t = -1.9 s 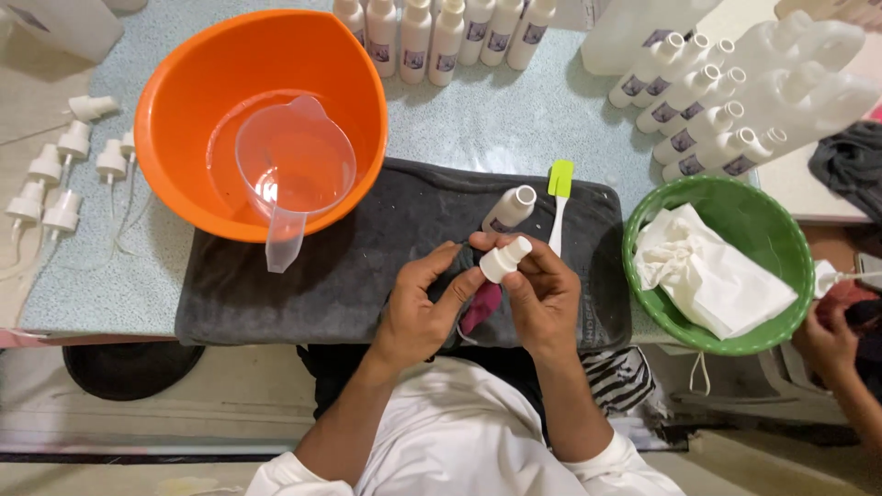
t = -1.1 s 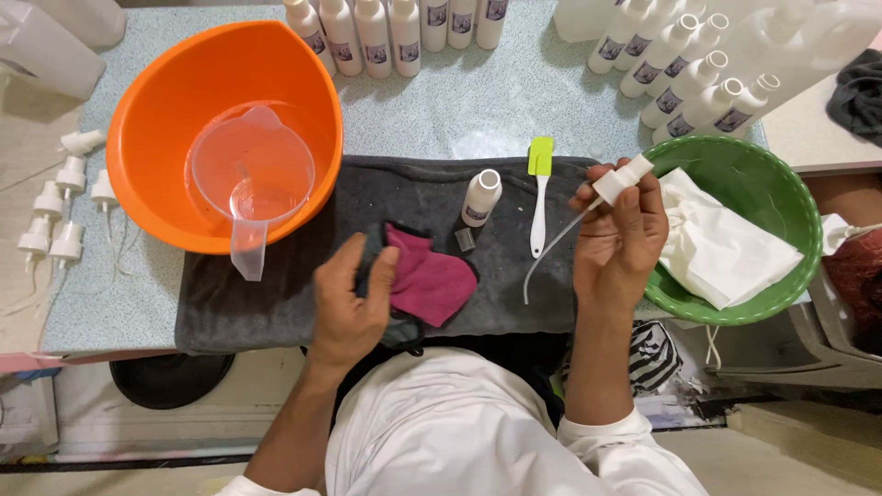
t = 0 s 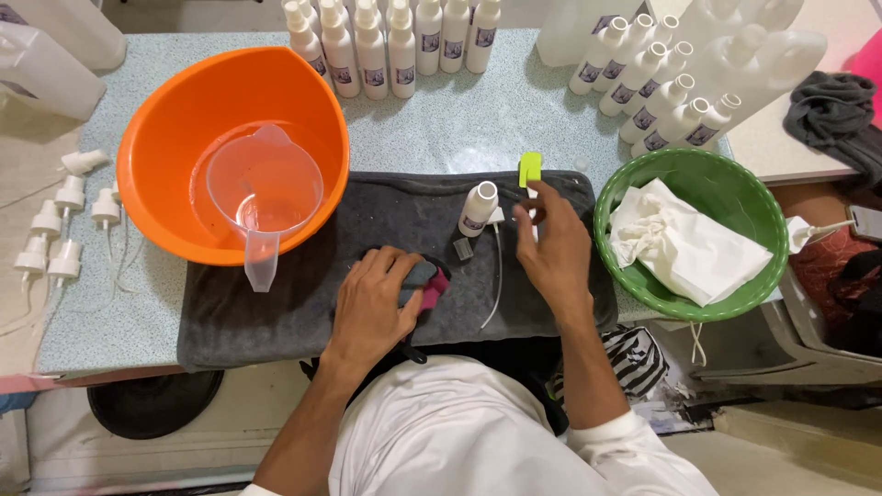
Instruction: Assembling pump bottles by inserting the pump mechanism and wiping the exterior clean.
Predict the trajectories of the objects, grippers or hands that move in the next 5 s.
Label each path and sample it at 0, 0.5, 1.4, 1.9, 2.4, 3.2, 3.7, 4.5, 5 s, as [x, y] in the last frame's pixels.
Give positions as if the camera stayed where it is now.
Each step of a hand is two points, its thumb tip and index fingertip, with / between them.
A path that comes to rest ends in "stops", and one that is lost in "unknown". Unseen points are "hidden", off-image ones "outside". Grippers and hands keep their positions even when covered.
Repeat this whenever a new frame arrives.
magenta and gray cloth: [422, 285] [434, 287] [391, 300] [391, 317] stops
small white labeled bottle: [478, 209] [478, 209] [478, 209] [475, 210] [449, 198] [412, 219] [408, 224] stops
left hand: [420, 287]/[422, 264] [449, 284]/[432, 260] [399, 297]/[354, 247] [417, 316]/[407, 294] [291, 251]/[246, 259] [285, 196]/[257, 184] [286, 195]/[256, 188] [254, 185]/[225, 178] [282, 189]/[255, 180]
right hand: [516, 210]/[527, 186] [445, 310]/[458, 265] [437, 325]/[427, 287] [460, 234]/[501, 175] [429, 214]/[459, 175] [397, 233]/[409, 189] [395, 240]/[409, 198] stops

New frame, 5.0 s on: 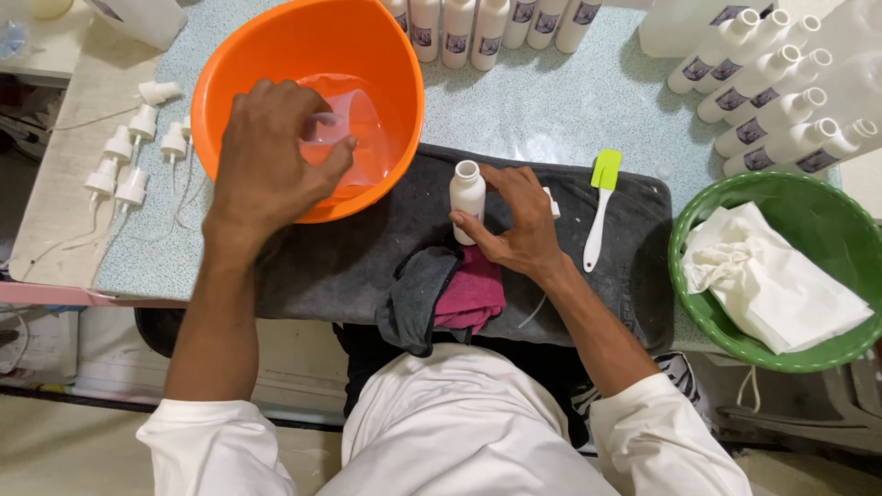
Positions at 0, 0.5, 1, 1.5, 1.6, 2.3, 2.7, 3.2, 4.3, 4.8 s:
small white labeled bottle: [467, 201] [464, 204] [465, 203] [469, 190] [470, 189] [474, 184] [465, 187] [468, 182] stops
clear plastic measuring jug: [347, 136] [321, 121] [314, 114] [340, 123] [349, 123] [325, 75] [342, 108] [381, 113] [407, 123] [408, 126]
left hand: [351, 142]/[326, 128] [278, 98]/[269, 99] [260, 69]/[244, 66] [286, 58]/[275, 74] [295, 57]/[283, 74] [226, 13]/[228, 30] [286, 10]/[267, 36] [341, 17]/[320, 44] [393, 40]/[363, 63] [397, 45]/[368, 60]
right hand: [454, 214]/[475, 171] [454, 214]/[473, 173] [455, 216]/[472, 175] [462, 202]/[481, 165] [461, 200]/[483, 164] [467, 197]/[489, 161] [458, 204]/[472, 165] stops

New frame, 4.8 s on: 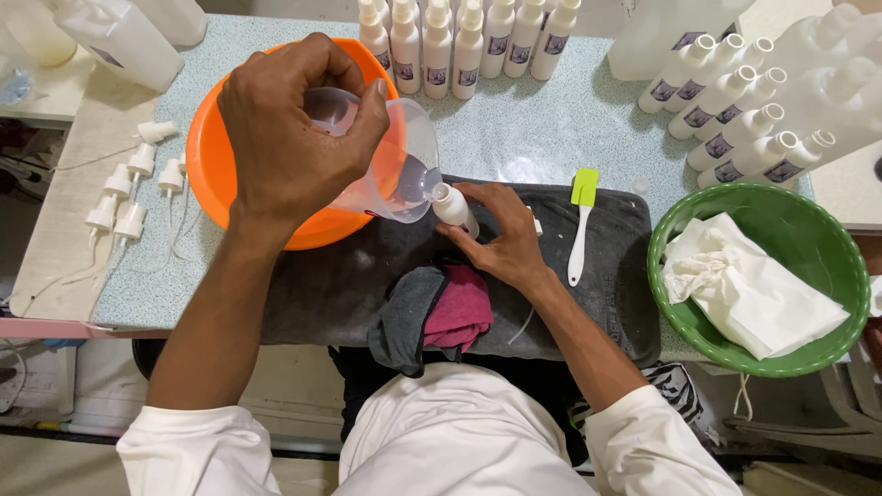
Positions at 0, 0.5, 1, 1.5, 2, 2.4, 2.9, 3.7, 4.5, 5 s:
left hand: [373, 88]/[346, 104] [371, 86]/[344, 102] [372, 90]/[341, 106] [370, 93]/[339, 109] [369, 91]/[340, 107] [373, 92]/[341, 105] [372, 95]/[340, 108] [377, 99]/[346, 113] [380, 99]/[349, 111] [388, 98]/[355, 109]

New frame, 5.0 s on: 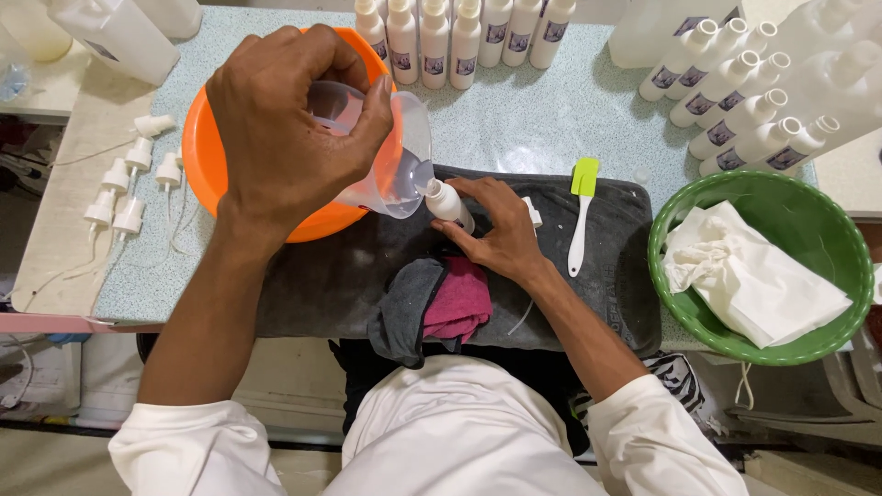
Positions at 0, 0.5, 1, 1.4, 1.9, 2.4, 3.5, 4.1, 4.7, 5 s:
clear plastic measuring jug: [382, 154] [382, 155] [388, 154] [391, 157] [397, 160] [402, 161] [410, 158] [415, 161] stops
left hand: [382, 84]/[348, 95] [382, 80]/[359, 90] [389, 80]/[368, 92] [398, 83]/[370, 99] [409, 91]/[379, 101] [415, 92]/[385, 104] [434, 95]/[399, 110] [445, 96]/[410, 113] [444, 101]/[411, 118] [443, 109]/[415, 121]

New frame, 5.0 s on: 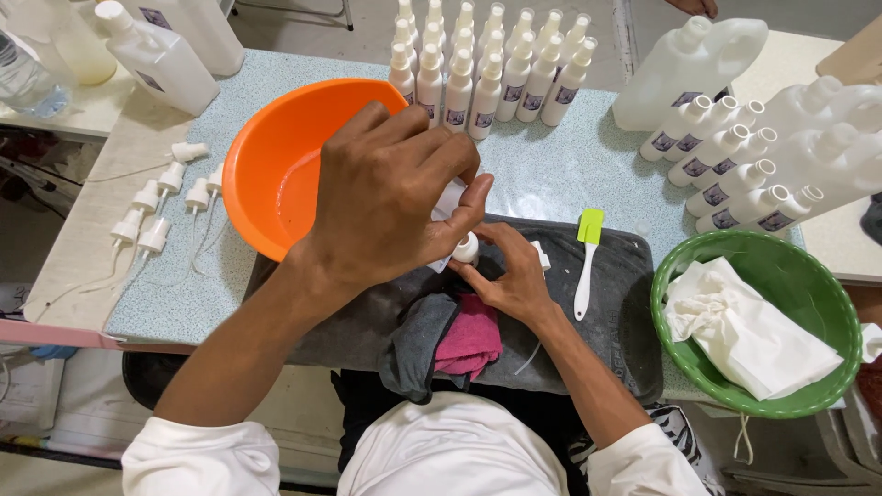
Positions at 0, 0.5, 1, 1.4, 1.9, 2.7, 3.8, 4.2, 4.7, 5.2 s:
magenta and gray cloth: [442, 342] [442, 342] [442, 342] [442, 342] [442, 342] [442, 342] [460, 328] [487, 325] [487, 327] [495, 331]
small white labeled bottle: [466, 249] [465, 249] [467, 244] [466, 240] [483, 233] [528, 224] [521, 268] [509, 275] [504, 278] [504, 279]
clear plastic measuring jug: [444, 214] [449, 215] [444, 209] [418, 198] [369, 191] [349, 201] stops
left hand: [479, 168]/[454, 177] [484, 167]/[464, 174] [480, 168]/[456, 175] [424, 151]/[391, 168] [337, 209]/[316, 193] [374, 289]/[338, 279] [436, 275]/[444, 278] [495, 273]/[496, 271] [487, 271]/[497, 256] [483, 280]/[496, 249]
right hand: [453, 262]/[467, 230] [454, 262]/[467, 232] [456, 260]/[468, 228] [456, 254]/[473, 221] [474, 242]/[494, 209] [519, 235]/[537, 194] [515, 284]/[522, 238] [499, 297]/[500, 258] stops

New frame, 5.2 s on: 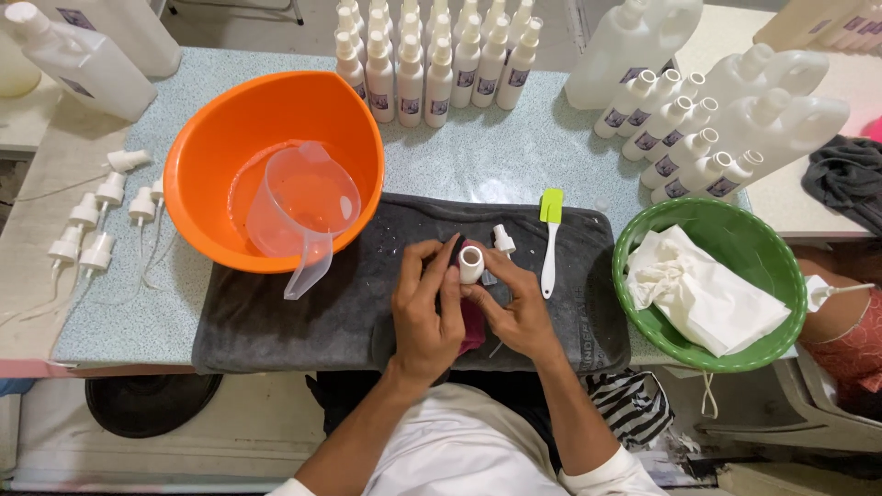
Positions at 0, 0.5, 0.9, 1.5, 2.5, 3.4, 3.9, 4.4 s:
magenta and gray cloth: [463, 317] [463, 310] [476, 308] [470, 318] [427, 337] [448, 328] stops
small white labeled bottle: [470, 266] [469, 260] [474, 269] [483, 274] [544, 250] [495, 247] [530, 247] [557, 240]
small clear pump cap: [491, 277] hidden hidden hidden hidden [450, 232] [465, 253] hidden
left hand: [448, 268]/[457, 235] [477, 278]/[472, 265] [464, 268]/[482, 240] [452, 266]/[479, 242] [495, 288]/[495, 259] [434, 221]/[456, 205] [478, 262]/[468, 239] [481, 271]/[515, 239]
right hand: [466, 286]/[467, 243] [469, 284]/[475, 245] [473, 289]/[475, 249] [474, 297]/[481, 255] [529, 261]/[554, 222] [482, 260]/[501, 220] [512, 258]/[538, 220] [545, 249]/[567, 214]

